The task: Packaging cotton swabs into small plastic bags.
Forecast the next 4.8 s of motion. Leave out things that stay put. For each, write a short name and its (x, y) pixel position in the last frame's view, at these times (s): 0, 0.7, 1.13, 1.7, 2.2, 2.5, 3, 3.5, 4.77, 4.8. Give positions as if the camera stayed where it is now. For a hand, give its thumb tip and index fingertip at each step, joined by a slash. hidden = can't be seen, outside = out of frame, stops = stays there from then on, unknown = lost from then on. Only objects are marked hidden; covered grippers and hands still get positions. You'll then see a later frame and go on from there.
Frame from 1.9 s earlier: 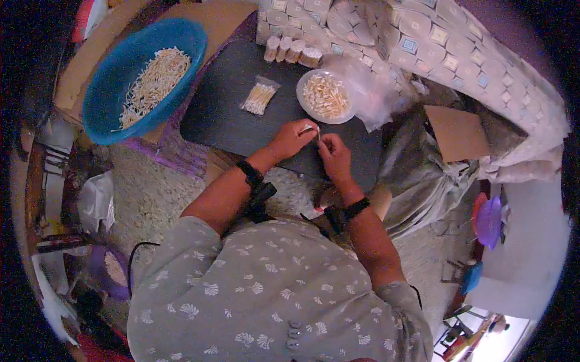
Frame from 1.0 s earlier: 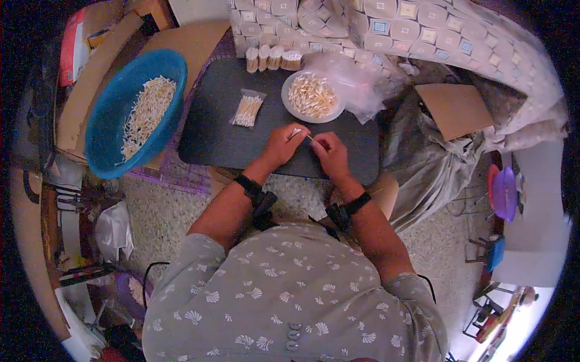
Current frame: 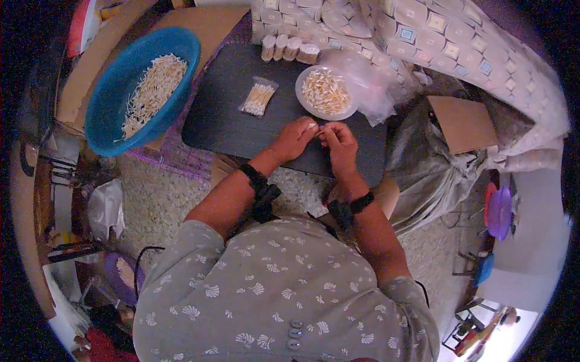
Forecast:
wooden cotton swab: hidden hidden hidden (338, 86) (334, 132) (329, 133) (325, 133) (329, 128) (315, 124) (316, 124)
right hand: (327, 129)/(328, 127) (326, 123)/(328, 118) (332, 91)/(332, 83) (335, 91)/(337, 85) (339, 135)/(341, 133) (333, 137)/(335, 134) (333, 138)/(334, 136) (329, 128)/(330, 126) (318, 133)/(318, 124) (318, 133)/(318, 124)

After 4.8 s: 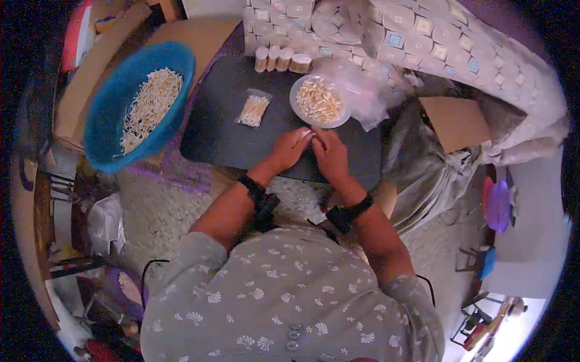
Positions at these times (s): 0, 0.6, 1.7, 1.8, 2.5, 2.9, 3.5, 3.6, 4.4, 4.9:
wooden cotton swab: hidden hidden (333, 125) (331, 128) (315, 147) (314, 144) (325, 138) (324, 137) (313, 134) hidden
right hand: (314, 141)/(313, 132) (340, 112)/(340, 106) (334, 115)/(335, 117) (333, 119)/(334, 120) (316, 148)/(318, 145) (314, 150)/(315, 146) (330, 140)/(330, 138) (331, 137)/(332, 136) (318, 136)/(320, 132) (318, 135)/(317, 129)

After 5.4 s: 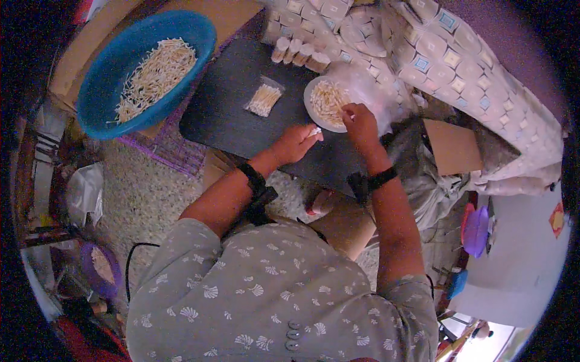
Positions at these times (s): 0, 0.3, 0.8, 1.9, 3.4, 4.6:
small bunch of cotton swabs: (315, 131) (315, 132) (316, 132) (310, 132) (313, 133) (316, 154)
wooden cotton swab: hidden hidden (353, 112) (320, 147) (323, 134) hidden
left hand: (317, 137)/(318, 138) (317, 136)/(319, 138) (318, 137)/(320, 138) (318, 141)/(316, 137) (317, 137)/(318, 141) (319, 168)/(315, 167)
right hand: (343, 114)/(345, 109) (340, 111)/(344, 108) (343, 109)/(347, 105) (318, 147)/(321, 144) (326, 136)/(326, 130) (325, 161)/(329, 143)

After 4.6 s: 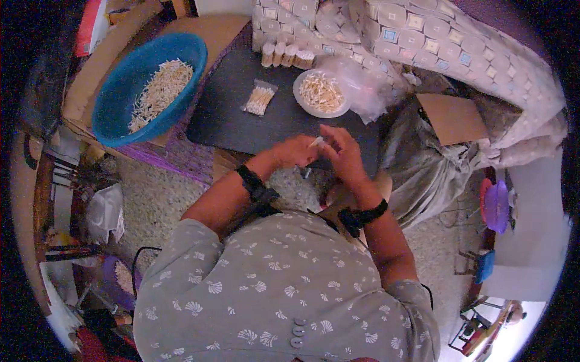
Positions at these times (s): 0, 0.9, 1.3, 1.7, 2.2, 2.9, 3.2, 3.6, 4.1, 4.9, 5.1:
small clear plastic bag of cotton swabs: (259, 98) (259, 98) (259, 98) (259, 98) (270, 112) (269, 125) (268, 126) (268, 126) (278, 126) (311, 136) (310, 138)
small bunch of cotton swabs: (316, 142) (321, 152) (318, 149) (327, 140) (326, 142) (326, 142) (325, 142) (324, 142) (320, 130) (319, 127) (316, 130)
left hand: (321, 155)/(318, 155) (319, 156)/(316, 165) (318, 151)/(315, 161) (288, 116)/(287, 109) (260, 124)/(265, 110) (274, 110)/(277, 107) (274, 112)/(273, 110) (272, 111)/(273, 110) (279, 115)/(281, 111) (302, 128)/(305, 123) (305, 130)/(307, 125)
right hand: (324, 146)/(325, 128) (322, 152)/(319, 150) (321, 147)/(319, 146) (339, 136)/(335, 138) (337, 138)/(335, 139) (338, 139)/(335, 138) (337, 139)/(335, 140) (336, 140)/(334, 140) (335, 129)/(332, 129) (328, 122)/(328, 120) (325, 122)/(325, 121)

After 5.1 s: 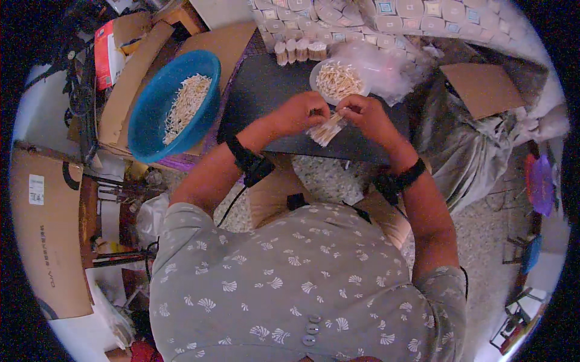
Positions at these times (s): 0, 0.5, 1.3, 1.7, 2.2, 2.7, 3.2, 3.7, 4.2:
small clear plastic bag of cotton swabs: (326, 129) (328, 128) (310, 125) (306, 125) (302, 119) (300, 120) (298, 116) (290, 100) (284, 95)
left hand: (322, 123)/(324, 117) (326, 120)/(325, 116) (298, 123)/(296, 120) (295, 124)/(293, 121) (291, 123)/(289, 119) (289, 118)/(288, 113) (286, 109)/(286, 105) (281, 89)/(281, 84) (296, 119)/(297, 117)
right hand: (342, 111)/(341, 109) (333, 109)/(334, 107) (320, 119)/(318, 104) (318, 119)/(316, 107) (314, 117)/(311, 111) (313, 113)/(312, 109) (317, 110)/(317, 106) (362, 124)/(361, 120) (367, 122)/(363, 112)

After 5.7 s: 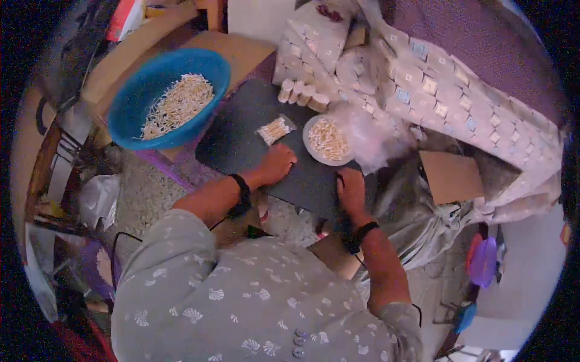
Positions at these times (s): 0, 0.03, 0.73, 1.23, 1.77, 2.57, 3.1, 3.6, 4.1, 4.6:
wooden cotton swab: hidden hidden hidden hidden hidden (335, 151) (314, 168) (313, 171) (315, 174) (309, 170)
left hand: (292, 167)/(297, 163) (291, 168)/(295, 164) (292, 167)/(295, 163) (292, 168)/(294, 164) (291, 165)/(294, 161) (291, 162)/(294, 158) (304, 164)/(306, 163) (305, 169)/(304, 168) (309, 182)/(306, 176) (309, 173)/(311, 170)
right hand: (342, 182)/(344, 173) (341, 182)/(343, 174) (346, 137)/(349, 133) (347, 134)/(349, 136) (346, 149)/(347, 146) (336, 151)/(339, 149) (317, 178)/(319, 176) (319, 177)/(321, 175) (315, 177)/(316, 176) (307, 179)/(311, 174)

